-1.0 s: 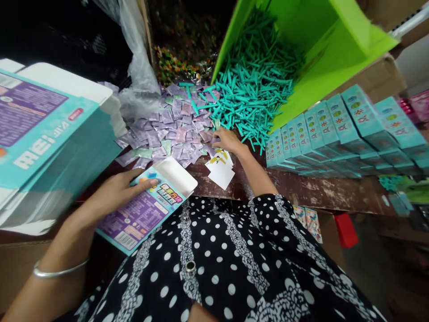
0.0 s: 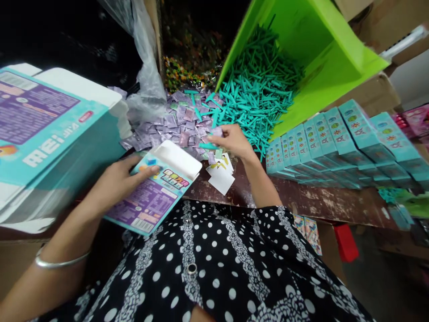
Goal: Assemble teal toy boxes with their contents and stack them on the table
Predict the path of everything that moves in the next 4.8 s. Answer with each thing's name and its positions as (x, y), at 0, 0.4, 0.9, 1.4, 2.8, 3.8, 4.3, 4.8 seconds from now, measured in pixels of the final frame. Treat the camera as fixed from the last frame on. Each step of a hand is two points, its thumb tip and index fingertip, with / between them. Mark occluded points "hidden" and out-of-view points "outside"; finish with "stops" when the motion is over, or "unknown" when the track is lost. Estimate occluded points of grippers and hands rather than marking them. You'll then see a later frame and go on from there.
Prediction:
teal toy box: (156, 191) (151, 183) (150, 185) (149, 184) (148, 185) (149, 183) (148, 183) (157, 180)
black plastic grid frame: hidden hidden hidden (125, 83) (191, 90) (187, 90) (190, 58) (168, 131)
clear bag of colorful beads: hidden hidden hidden hidden hidden (197, 91) (202, 80) (192, 129)
left hand: (160, 168)/(151, 171) (153, 160)/(143, 168) (152, 157)/(151, 163) (151, 157)/(151, 164) (149, 156)/(151, 163) (150, 156)/(151, 162) (149, 157)/(149, 163) (155, 156)/(152, 156)
right hand: (203, 137)/(217, 143) (170, 124)/(181, 130) (137, 82)/(130, 87) (134, 91)/(132, 82) (182, 80)/(190, 78) (180, 91)/(188, 80) (175, 67)/(186, 63) (176, 132)/(177, 120)

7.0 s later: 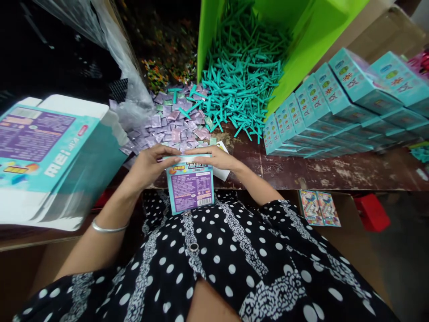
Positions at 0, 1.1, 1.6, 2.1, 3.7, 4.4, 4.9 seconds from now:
teal toy box: (191, 184) (250, 124) (421, 82) hidden hidden hidden hidden
teal toy box: (35, 148) hidden hidden (32, 146) (174, 209) (185, 167) (181, 178)
left hand: (183, 158)/(178, 155) (175, 157)/(178, 147) (179, 173)/(177, 168) (122, 148)/(115, 142) (192, 174)/(200, 184) (167, 149)/(151, 125) (151, 147)/(144, 158)
right hand: (191, 163)/(187, 159) (275, 129)/(278, 115) outside/(425, 70) (396, 96)/(395, 89) (211, 218)/(197, 205) (199, 133)/(192, 115) (178, 144)/(189, 143)

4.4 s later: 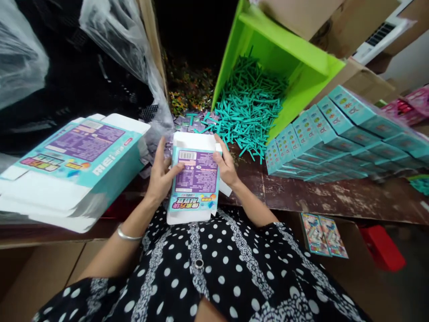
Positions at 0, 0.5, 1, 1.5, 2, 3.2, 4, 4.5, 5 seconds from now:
teal toy box: (194, 179) (188, 190) (183, 194) (184, 198) (191, 173) (160, 209) stops
small purple packet: hidden hidden hidden hidden hidden hidden hidden (210, 127) (204, 136)
left hand: (185, 161)/(173, 141) (168, 160)/(159, 168) (174, 166)/(169, 167) (173, 185)/(174, 176) (182, 182)/(159, 151) (169, 191)/(161, 190) (166, 185)/(160, 186) (167, 185)/(162, 186) (166, 185)/(164, 185)
right hand: (214, 150)/(207, 135) (193, 158)/(200, 158) (180, 168)/(177, 169) (184, 174)/(173, 173) (219, 168)/(218, 161) (231, 168)/(228, 175) (200, 153)/(193, 150) (208, 131)/(206, 129) unknown

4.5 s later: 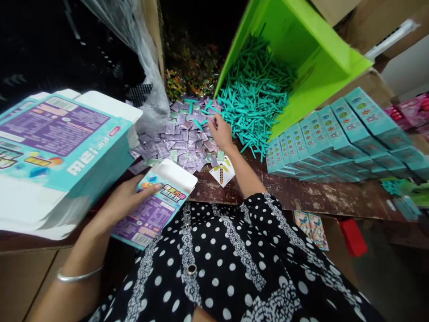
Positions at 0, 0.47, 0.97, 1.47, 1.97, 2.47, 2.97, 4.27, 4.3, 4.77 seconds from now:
teal toy box: (154, 208) (155, 208) (160, 192) (158, 194) (158, 196) (156, 193) (160, 192) (160, 187) (160, 187) (170, 181)
small purple packet: (212, 119) (206, 130) (196, 147) hidden hidden hidden hidden hidden hidden hidden
black plastic grid frame: hidden hidden hidden hidden (134, 93) (162, 99) (164, 142) hidden hidden hidden
clear bag of colorful beads: hidden hidden hidden hidden hidden hidden hidden (196, 68) (198, 64) (183, 120)
left hand: (163, 185)/(156, 184) (162, 184)/(158, 182) (165, 171)/(157, 174) (160, 170)/(159, 169) (159, 171)/(163, 173) (155, 169)/(159, 167) (162, 166)/(158, 169) (160, 161)/(161, 165) (160, 161)/(161, 165) (167, 162)/(160, 165)

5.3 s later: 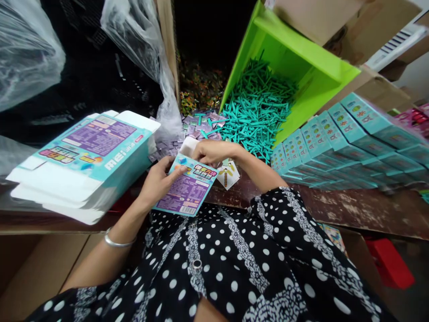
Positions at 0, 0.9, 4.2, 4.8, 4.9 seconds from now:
teal toy box: (186, 186) (200, 194) hidden hidden hidden
teal toy box: (84, 149) (84, 149) (168, 185) (183, 193) (180, 194)
left hand: (187, 165)/(181, 163) (184, 170)/(182, 175) unknown
right hand: (199, 165)/(201, 169) (207, 174)/(210, 164) (204, 158)/(204, 151) (202, 204)/(202, 200) (199, 203)/(200, 198)

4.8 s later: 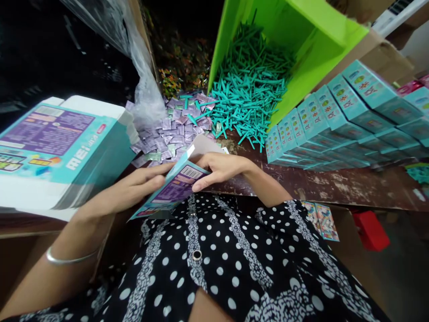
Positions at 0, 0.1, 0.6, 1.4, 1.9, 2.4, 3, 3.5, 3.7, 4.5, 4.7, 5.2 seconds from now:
teal toy box: (173, 185) (170, 186) (181, 170) (181, 184) (180, 185) (162, 145) (161, 196) (160, 194) (160, 193) (160, 192) (160, 194) (157, 200)
white pickaxe picture cards: (224, 158) (224, 158) (224, 158) (224, 158) (224, 158) (221, 162) (219, 165) (219, 164) (221, 159) (225, 157) (210, 158) (192, 161)
right hand: (190, 197)/(192, 192) (186, 195)/(189, 189) (196, 143)/(189, 130) (176, 160)/(184, 156) (179, 157)/(174, 162) (205, 168)/(204, 145) (216, 166)/(221, 158) (225, 159)/(229, 161) (232, 154)/(234, 158) (228, 150)/(234, 157) (213, 153)/(218, 157) (217, 151)/(215, 142)

